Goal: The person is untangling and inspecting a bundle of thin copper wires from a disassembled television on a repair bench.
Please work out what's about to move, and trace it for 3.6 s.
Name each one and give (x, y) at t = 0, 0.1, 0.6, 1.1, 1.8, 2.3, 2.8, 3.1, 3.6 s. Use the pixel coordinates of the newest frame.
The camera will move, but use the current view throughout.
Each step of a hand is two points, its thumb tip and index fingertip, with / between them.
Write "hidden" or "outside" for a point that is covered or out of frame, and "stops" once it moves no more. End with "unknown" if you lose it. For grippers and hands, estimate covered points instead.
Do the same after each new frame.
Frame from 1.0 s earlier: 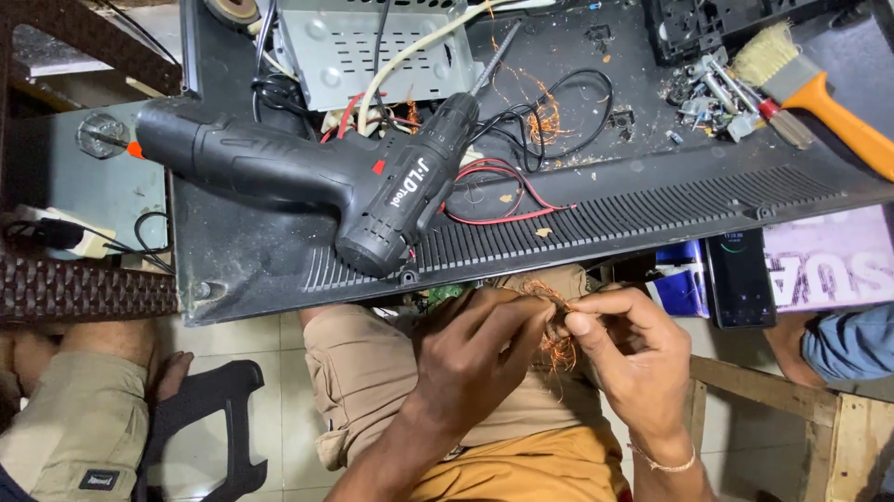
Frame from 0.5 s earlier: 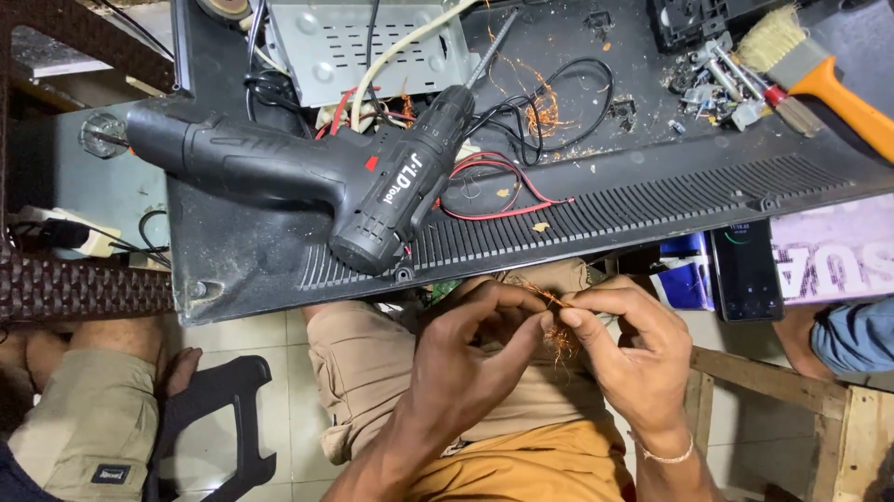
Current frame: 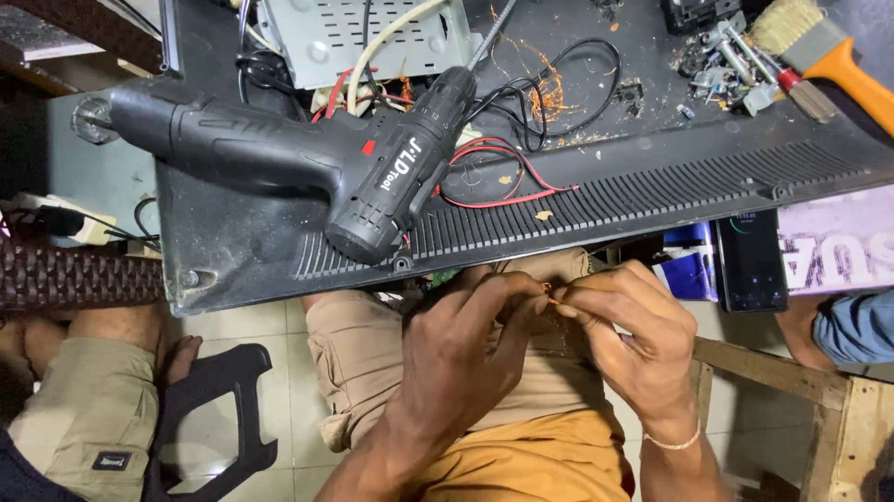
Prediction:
tangled bundle of thin copper wires: (552, 300) (554, 305) (560, 299) (566, 324) (582, 331) (582, 332) (581, 334) (573, 337) (561, 331)
left hand: (538, 301)/(537, 288) (536, 299)/(535, 289) (552, 310)/(548, 305) (543, 308)/(556, 298) (570, 343)/(561, 300) (556, 320)/(559, 288) (546, 310)/(549, 282) (539, 300)/(543, 286) (526, 298)/(523, 290)
right hand: (573, 299)/(567, 305) (569, 307)/(565, 308) (583, 314)/(579, 313) (584, 309)/(579, 311) (585, 307)/(584, 304) (579, 300)/(578, 301) (577, 305)/(573, 290) (571, 306)/(564, 300) (561, 298)/(554, 296)

